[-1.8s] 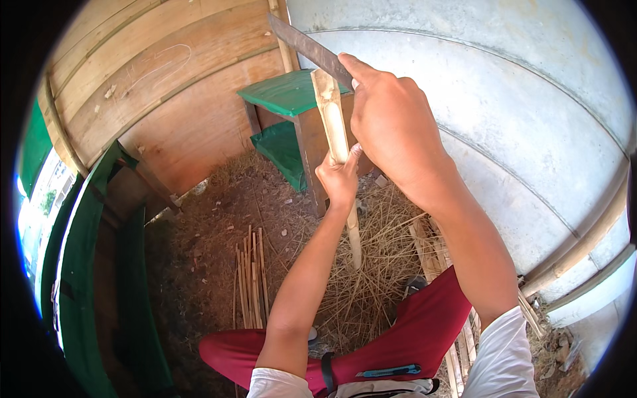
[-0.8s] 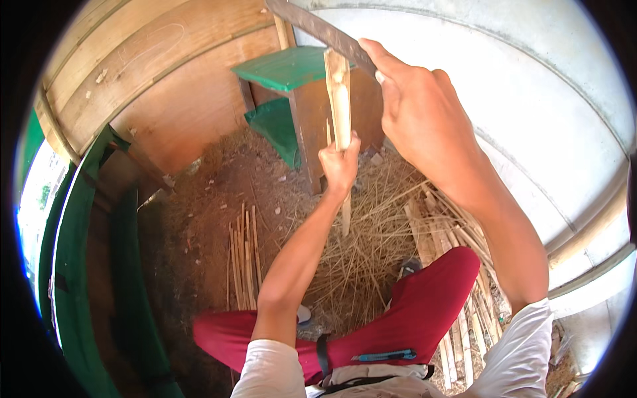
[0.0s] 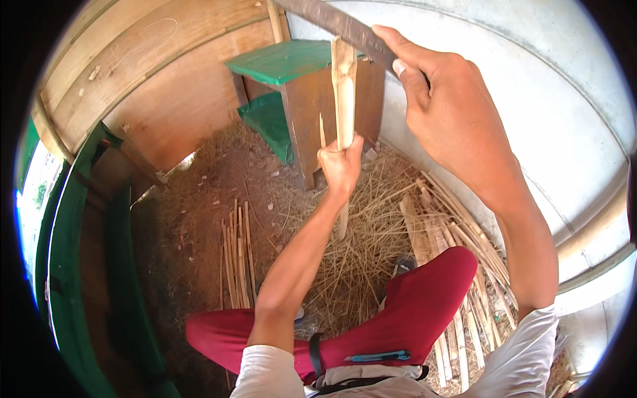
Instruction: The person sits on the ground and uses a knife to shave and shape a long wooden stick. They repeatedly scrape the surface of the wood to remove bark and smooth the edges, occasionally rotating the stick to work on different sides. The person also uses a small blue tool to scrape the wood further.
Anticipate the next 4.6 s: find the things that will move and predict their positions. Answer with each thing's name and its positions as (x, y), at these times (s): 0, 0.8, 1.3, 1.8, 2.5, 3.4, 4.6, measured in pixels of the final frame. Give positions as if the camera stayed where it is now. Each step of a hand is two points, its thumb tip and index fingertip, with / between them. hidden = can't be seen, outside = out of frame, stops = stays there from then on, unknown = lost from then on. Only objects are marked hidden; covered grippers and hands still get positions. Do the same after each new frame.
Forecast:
large metal knife: (364, 40) (341, 38) (324, 30) (345, 35) (365, 39) (379, 32) hidden
long split bamboo stick: (344, 143) (339, 146) (327, 147) (344, 146) (345, 139) (360, 141) (369, 120)
left hand: (354, 135)/(352, 142) (349, 139)/(349, 149) (339, 138)/(343, 148) (370, 152)/(359, 150) (292, 14)/(303, 3) (316, 24)/(317, 18) (236, 246)/(233, 241)
right hand: (408, 62)/(377, 30) (393, 76)/(371, 46) (393, 53)/(360, 25) (405, 75)/(378, 39) (416, 69)/(420, 66) (429, 41)/(435, 62) outside/(452, 20)

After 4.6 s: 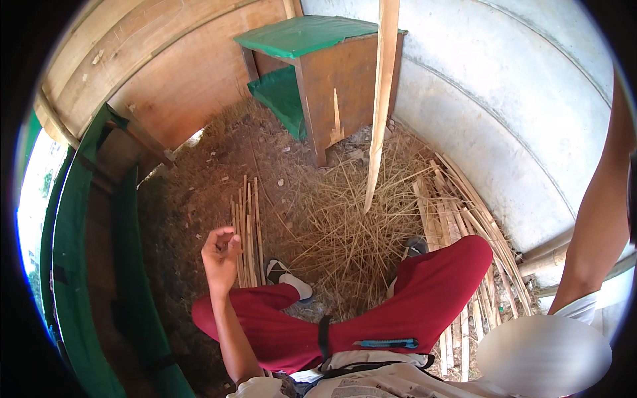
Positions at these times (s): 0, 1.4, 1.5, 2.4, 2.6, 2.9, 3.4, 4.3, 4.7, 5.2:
large metal knife: hidden outside outside (419, 0) (369, 89) (390, 35) (322, 96) (347, 74) (364, 45) (354, 140)
long split bamboo stick: (381, 99) (326, 99) (323, 96) (350, 110) (355, 138) (368, 112) (323, 136) (343, 123) (357, 113) (358, 121)
left hand: (236, 235)/(233, 229) (216, 256)/(212, 249) (219, 254)/(216, 247) (210, 275)/(206, 267) (213, 267)/(209, 258) (221, 244)/(216, 233) (278, 11)/outside (309, 9)/outside (337, 4)/outside (347, 3)/(346, 7)
right hand: outside outside outside (426, 44)/(408, 35) (414, 111)/(388, 93) (441, 28)/(413, 8) (365, 129)/(352, 98) (371, 90)/(398, 92) (395, 59)/(412, 84) (382, 165)/(386, 169)

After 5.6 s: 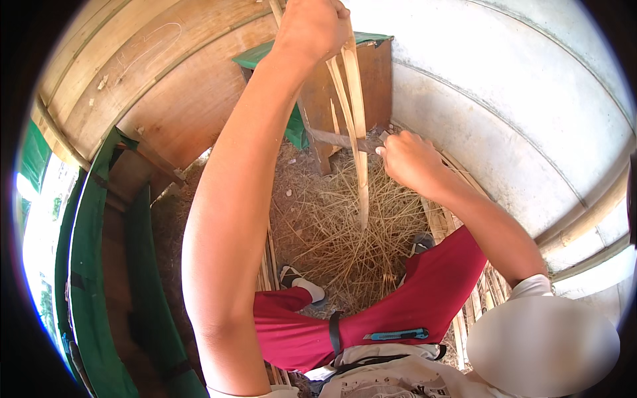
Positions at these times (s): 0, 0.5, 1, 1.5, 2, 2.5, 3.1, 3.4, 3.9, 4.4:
large metal knife: (356, 143) (355, 143) (339, 93) (355, 172) (361, 173) (363, 171) (359, 173) (363, 172) (355, 170) (346, 167)
long split bamboo stick: (354, 119) (350, 119) (341, 132) (351, 124) (349, 122) (359, 119) (360, 121) (365, 118) (348, 121) (341, 118)
left hand: (333, 21)/(334, 20) (321, 30)/(325, 20) (311, 30)/(317, 28) (327, 25)/(330, 25) (328, 27)/(327, 27) (332, 22)/(330, 20) (348, 24)/(348, 25) (351, 23)/(350, 24) (320, 33)/(328, 18) (314, 43)/(327, 18)
right hand: (381, 152)/(397, 162) (386, 152)/(392, 153) (370, 108)/(380, 123) (381, 196)/(389, 197) (392, 188)/(395, 188) (390, 179)/(400, 181) (393, 173)/(397, 177) (395, 168)/(399, 173) (379, 194)/(386, 192) (366, 188)/(379, 189)

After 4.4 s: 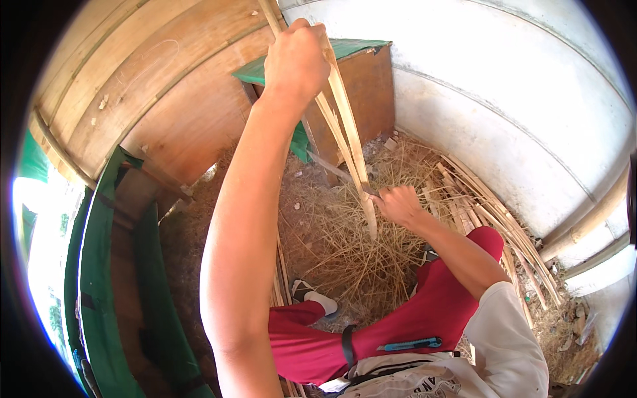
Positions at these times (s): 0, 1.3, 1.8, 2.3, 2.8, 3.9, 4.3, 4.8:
large metal knife: (352, 179) (370, 186) (372, 185) (363, 183) (363, 186) (371, 187) (379, 180) (372, 185)
long split bamboo stick: (344, 131) (359, 127) (364, 126) (354, 130) (351, 131) (355, 120) (377, 117) (361, 116)
left hand: (311, 56)/(323, 28) (336, 41)/(344, 25) (344, 30)/(341, 30) (331, 32)/(332, 33) (248, 71)/(247, 59) (345, 131)/(346, 125) (329, 101)/(328, 92) (346, 185)/(345, 177)
right hand: (374, 200)/(387, 199) (366, 199)/(388, 204) (379, 204)/(388, 215) (387, 204)/(396, 209) (389, 201)/(397, 202) (390, 198)/(400, 200) (398, 196)/(407, 198) (396, 198)/(405, 196)

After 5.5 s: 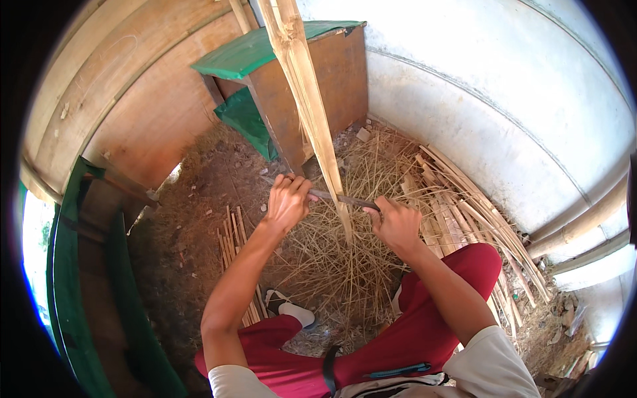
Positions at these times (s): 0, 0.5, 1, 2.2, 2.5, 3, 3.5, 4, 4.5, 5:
large metal knife: (336, 197) (340, 187) (332, 195) (340, 207) (343, 209) (341, 215) (343, 217) (349, 220) stops
long split bamboo stick: (314, 117) (320, 114) (292, 129) (300, 135) (305, 134) (293, 136) (296, 132) (320, 127) (330, 126) (347, 124)
left hand: (308, 194)/(308, 189) (311, 166)/(303, 129) (300, 117)/(284, 116) (318, 137)/(304, 129) (311, 128)/(298, 125) (295, 122)/(282, 118) (302, 105)/(278, 103) (329, 110)/(301, 106) (335, 101)/(311, 92) (362, 105)/(339, 94)
right hand: (368, 206)/(383, 210) (368, 200)/(380, 202) (353, 211)/(365, 214) (355, 219)/(364, 223) (359, 224)/(367, 229) (356, 233)/(364, 237) (360, 232)/(369, 227) (372, 238)/(374, 232) (365, 234)/(371, 231) (372, 234)/(374, 228)

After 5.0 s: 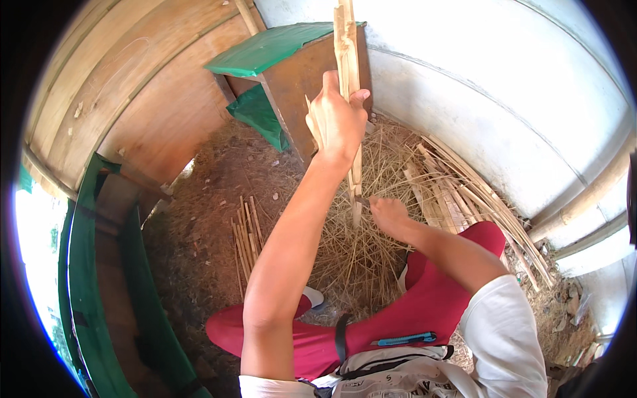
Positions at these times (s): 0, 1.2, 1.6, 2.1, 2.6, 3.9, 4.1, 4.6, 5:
large metal knife: (359, 200) (353, 201) (354, 204) (358, 209) (328, 174) (352, 182) (358, 208) (346, 188) (355, 210)
long split bamboo stick: (351, 111) (316, 121) (294, 118) (271, 151) (330, 81) (401, 94) (353, 106) (314, 86) (321, 109)
left hand: (361, 93)/(342, 85) (265, 115)/(266, 91) (324, 167)/(318, 160) (283, 141)/(303, 133) (270, 179)/(219, 131) (204, 186)/(145, 173) (239, 147)/(168, 133) (282, 90)/(234, 84) (305, 118)/(222, 109)
right hand: (377, 212)/(379, 207) (369, 212)/(375, 210) (367, 220)/(369, 216) (365, 223)/(369, 221) (357, 193)/(364, 192) (372, 205)/(378, 206) (372, 218)/(379, 219) (359, 198)/(368, 201) (367, 222)/(373, 221)

